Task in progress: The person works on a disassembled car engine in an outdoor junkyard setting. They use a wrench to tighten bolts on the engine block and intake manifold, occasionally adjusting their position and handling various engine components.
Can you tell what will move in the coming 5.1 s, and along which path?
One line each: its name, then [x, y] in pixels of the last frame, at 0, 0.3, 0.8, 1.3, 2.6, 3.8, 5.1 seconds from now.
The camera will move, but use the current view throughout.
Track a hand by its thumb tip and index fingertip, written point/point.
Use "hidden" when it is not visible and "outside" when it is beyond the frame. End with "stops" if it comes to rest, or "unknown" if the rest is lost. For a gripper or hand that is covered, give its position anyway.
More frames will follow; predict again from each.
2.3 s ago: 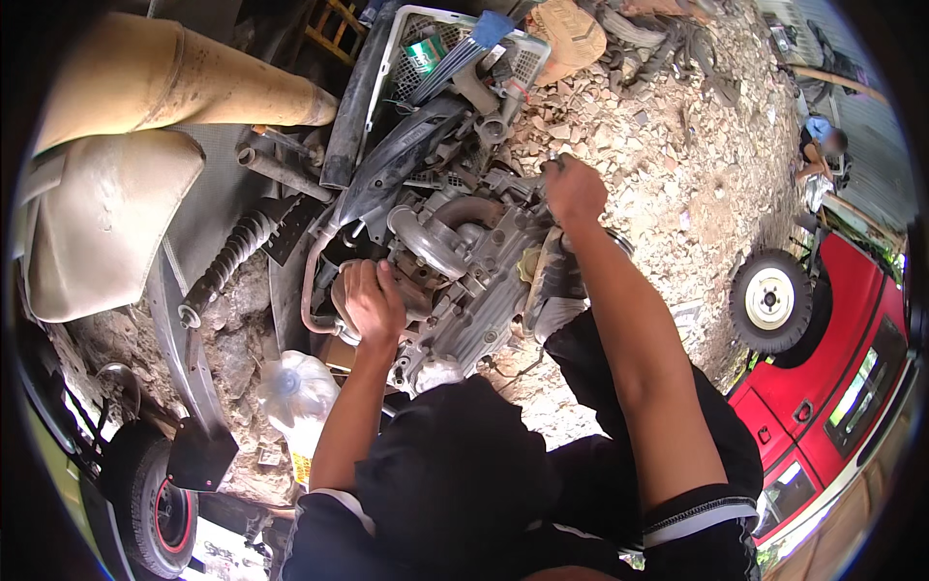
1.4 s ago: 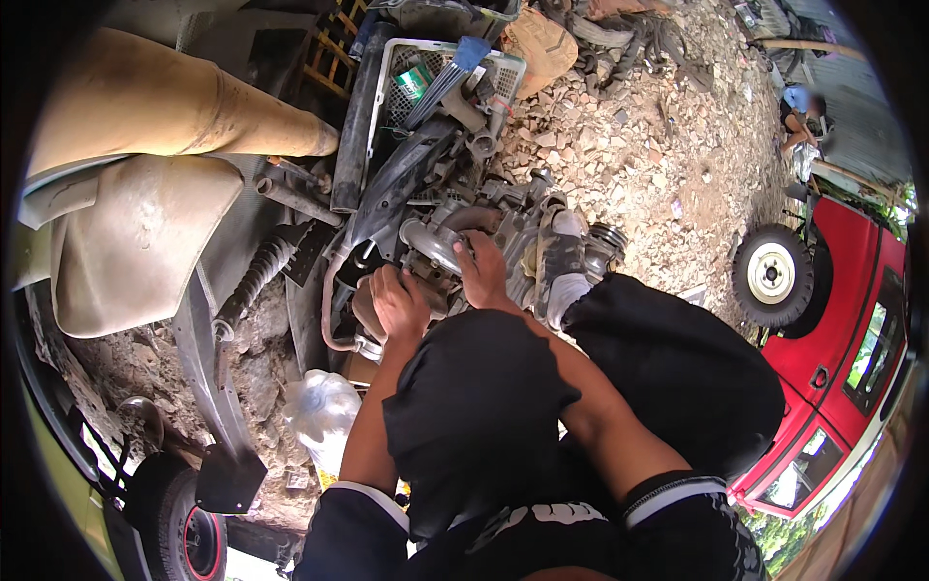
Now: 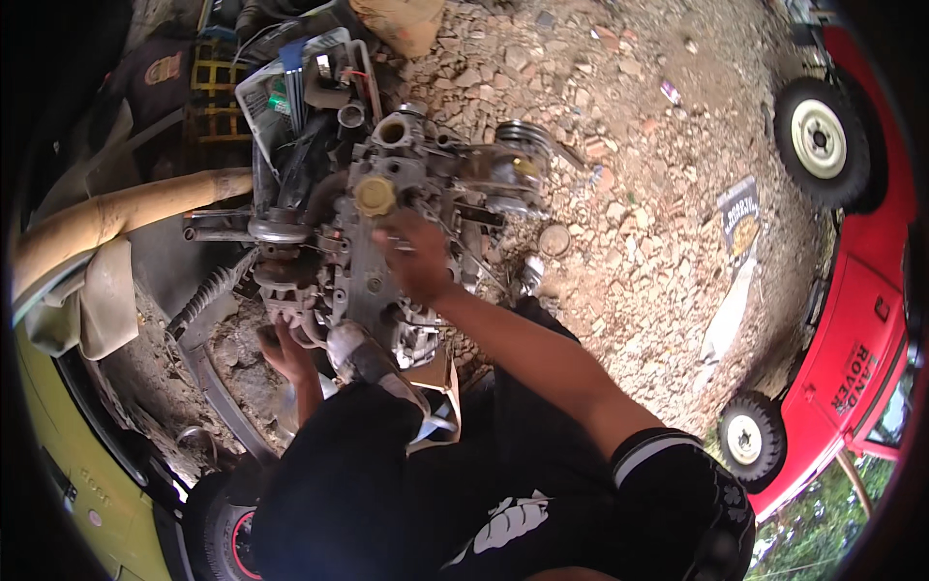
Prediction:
bunch of silver wrenches: [399, 243] [627, 310] [620, 276] [899, 262] [741, 49] outside [338, 85]
left hand: [274, 317]/[279, 316] [325, 378]/[323, 388] [187, 386]/[196, 388] [332, 348]/[324, 363] [634, 291]/[636, 282] [665, 122]/[651, 131] [449, 58]/[462, 55]
right hand: [378, 241]/[382, 224] [628, 307]/[617, 306] [623, 271]/[615, 263] [900, 269]/[894, 255] [732, 35]/[735, 34] outside [345, 84]/[343, 75]

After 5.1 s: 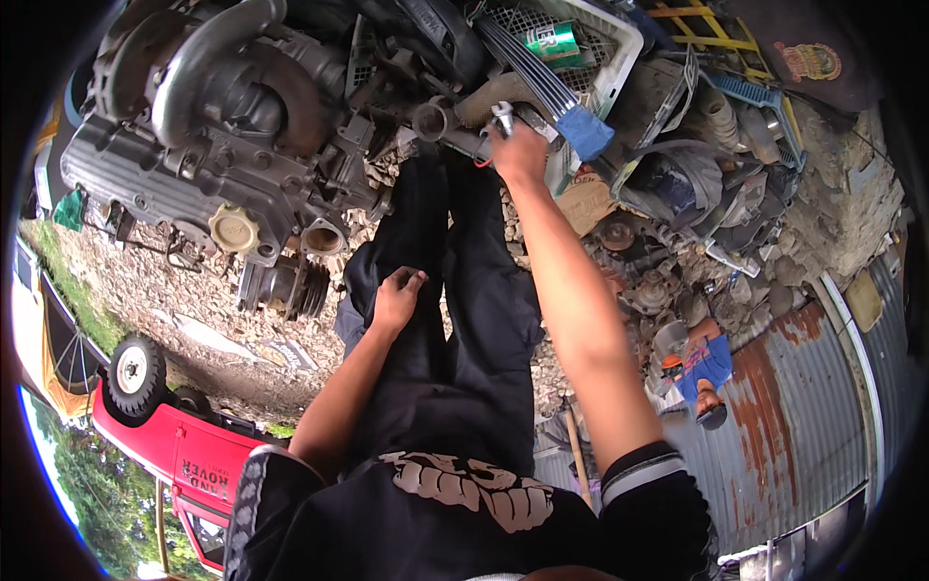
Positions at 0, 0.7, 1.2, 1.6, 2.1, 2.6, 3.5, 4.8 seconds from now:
bunch of silver wrenches: [502, 119] [529, 139] [534, 173] [506, 180] [523, 224] [548, 227] [547, 241] [520, 239]
curved dusty rubber hose: [496, 93] [495, 96] [508, 91] [497, 99] [498, 95] [520, 115] [546, 151] [509, 112]
metal pipe housing with round opening: [433, 123] [433, 123] [433, 123] [433, 123] [433, 123] [433, 123] [433, 123] [451, 137]
left hand: [421, 274]/[421, 281] [479, 131]/[468, 119] [500, 117]/[482, 108] [509, 150]/[520, 158] [491, 130]/[465, 109] [504, 139]/[487, 117] [546, 194]/[523, 169] [465, 141]/[440, 132]
right hand: [493, 130]/[510, 132] [530, 160]/[540, 165] [536, 208]/[535, 207] [513, 209]/[511, 212] [531, 175]/[530, 200] [554, 196]/[557, 215] [545, 215]/[548, 229] [516, 205]/[519, 216]

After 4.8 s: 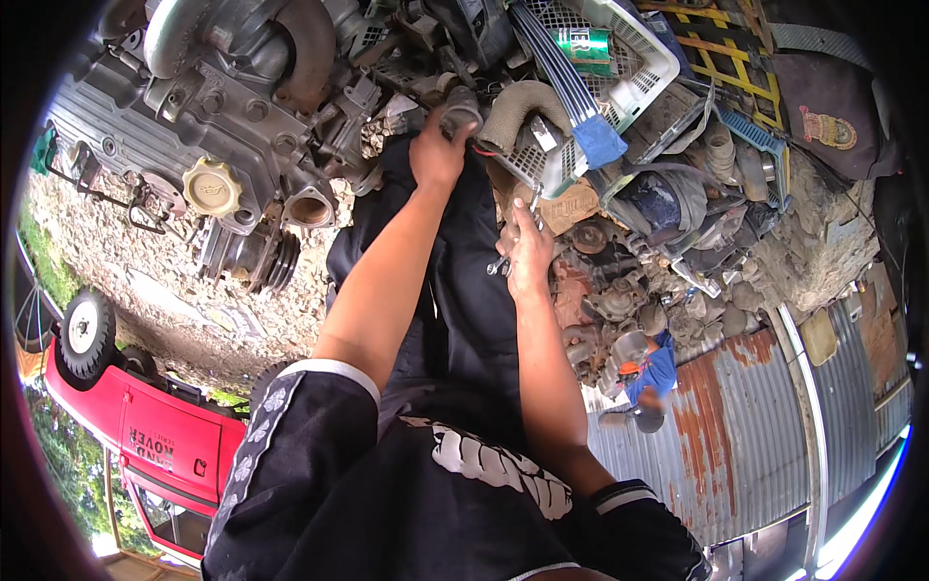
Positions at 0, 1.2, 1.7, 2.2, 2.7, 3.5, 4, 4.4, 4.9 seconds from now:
bunch of silver wrenches: [515, 235] [515, 225] [528, 193] [546, 231] [595, 283] [455, 405] [410, 410] [372, 427] [289, 432]
metal pipe housing with round opening: [460, 116] [506, 75] stops
small metal socket: hidden [452, 150] [454, 173] [421, 285] [362, 335] [252, 364] [292, 421] [282, 426] [241, 427]
left hand: [471, 122]/[446, 108] [449, 133]/[458, 131] [452, 178]/[466, 144] [418, 289]/[431, 260] [358, 347]/[376, 325] [242, 365]/[245, 345] [298, 425]/[299, 416] [285, 429]/[286, 422] [239, 430]/[243, 423]
right hand: [518, 200]/[517, 211] [554, 190]/[534, 193] [566, 161]/[549, 163] [575, 199]/[566, 213] [637, 256]/[626, 273] [486, 399]/[470, 409] [431, 402]/[422, 415] [396, 424]/[386, 434] [296, 428]/[292, 435]

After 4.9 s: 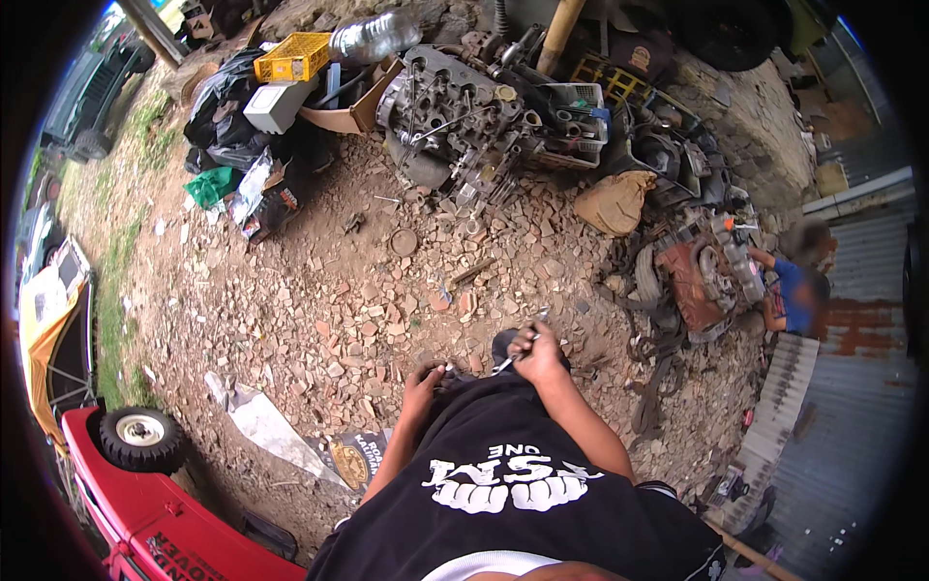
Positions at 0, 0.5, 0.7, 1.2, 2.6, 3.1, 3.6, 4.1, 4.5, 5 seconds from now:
bunch of silver wrenches: [523, 343] [498, 361] [509, 359] [535, 367] [446, 245] [397, 167] [444, 131] [436, 149] [457, 127] [520, 99]
small metal socket: [440, 370] [471, 374] [481, 379] [496, 386] [408, 268] [365, 193] [397, 133] hidden hidden hidden
left hand: [440, 367]/[444, 367] [477, 374]/[477, 380] [494, 381]/[487, 387] [507, 384]/[503, 391] [418, 268]/[412, 265] [385, 197]/[375, 191] [403, 129]/[399, 135] [397, 78]/[392, 86] [442, 54]/[438, 48] [443, 67]/[441, 62]
right hand: [534, 316]/[531, 325] [505, 348]/[491, 338] [517, 350]/[503, 336] [561, 326]/[548, 332] [434, 244]/[431, 255] [380, 185]/[385, 192] [423, 137]/[422, 141] [435, 143]/[435, 146] [451, 122]/[449, 129] [513, 95]/[521, 105]

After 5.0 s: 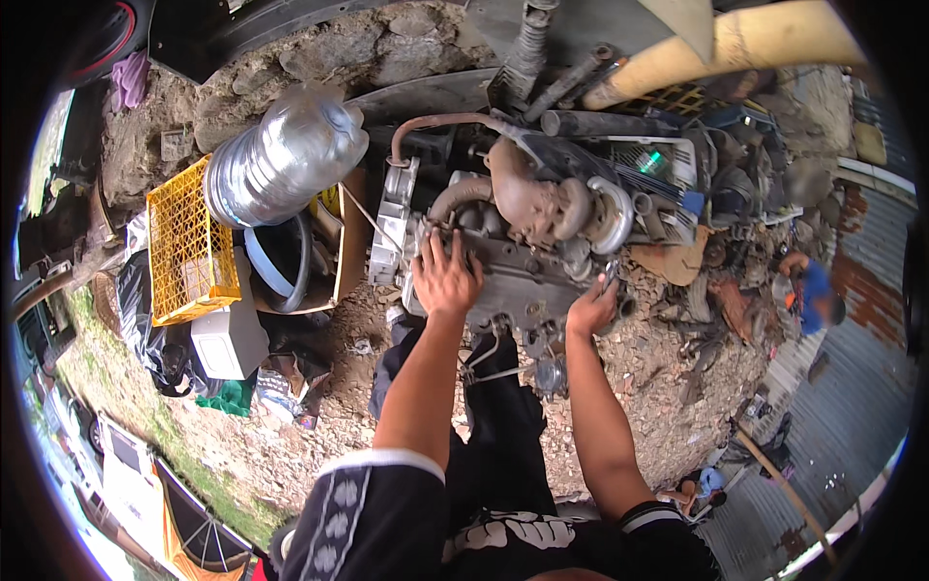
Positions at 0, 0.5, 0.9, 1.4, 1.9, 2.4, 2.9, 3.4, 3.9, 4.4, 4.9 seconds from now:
bunch of silver wrenches: [610, 276] [612, 292] [636, 317] [646, 328] [632, 291] [626, 297] [620, 307] [637, 306] [664, 305] [672, 304] [682, 306]
left hand: [470, 256]/[454, 228] [481, 275]/[465, 238] [467, 267]/[456, 234] [459, 264]/[451, 232] [443, 262]/[440, 231] [442, 259]/[431, 237] [435, 263]/[421, 244] [451, 266]/[447, 240] [474, 270]/[460, 250] [477, 274]/[463, 258] [430, 279]/[422, 256]
right hand: [601, 278]/[610, 279] [599, 285]/[608, 287] [627, 307]/[627, 309] [637, 324]/[629, 319] [626, 290]/[622, 294] [622, 297]/[618, 298] [617, 303]/[613, 304] [632, 302]/[619, 307] [654, 302]/[642, 311] [663, 299]/[655, 300] [670, 303]/[669, 302]

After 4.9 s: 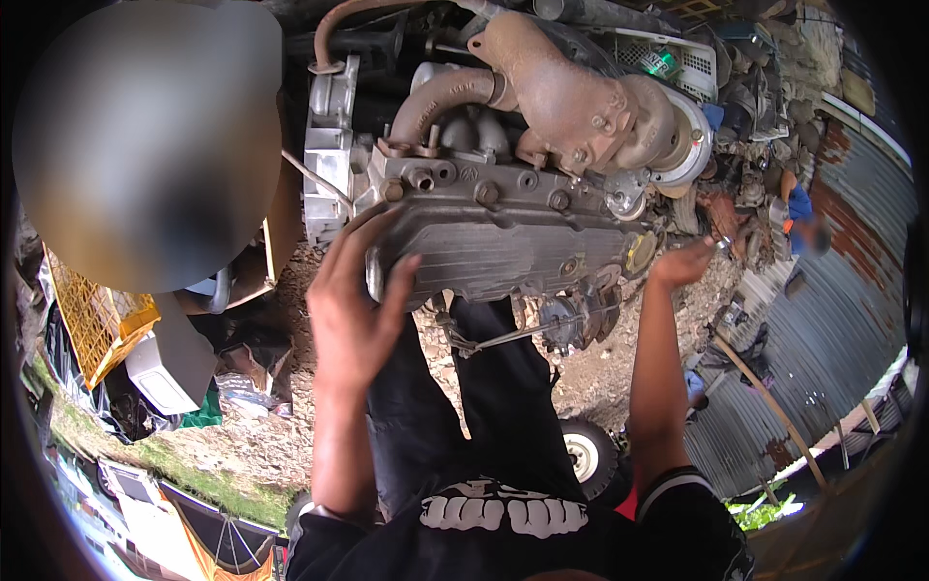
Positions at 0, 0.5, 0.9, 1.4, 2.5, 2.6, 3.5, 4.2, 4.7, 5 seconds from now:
bunch of silver wrenches: [720, 244] [555, 279] [559, 282] [559, 280] [511, 238] [503, 231] [564, 358] [583, 430] [637, 427] [587, 459]
left hand: [406, 255]/[385, 214] [344, 143]/[337, 120] [357, 164]/[350, 138] [360, 168]/[353, 143] [346, 156]/[343, 133] [342, 153]/[342, 134] [390, 445]/[389, 430] [517, 442]/[508, 427] [503, 463]/[497, 451] [548, 452]/[544, 442]
right hand: [710, 241]/[700, 236] [540, 244]/[545, 245] [547, 253]/[551, 261] [548, 254]/[555, 256] [514, 233]/[526, 227] [511, 230]/[525, 223] [563, 370]/[558, 364] [591, 426]/[579, 424] [628, 435]/[616, 427] [587, 465]/[583, 460]

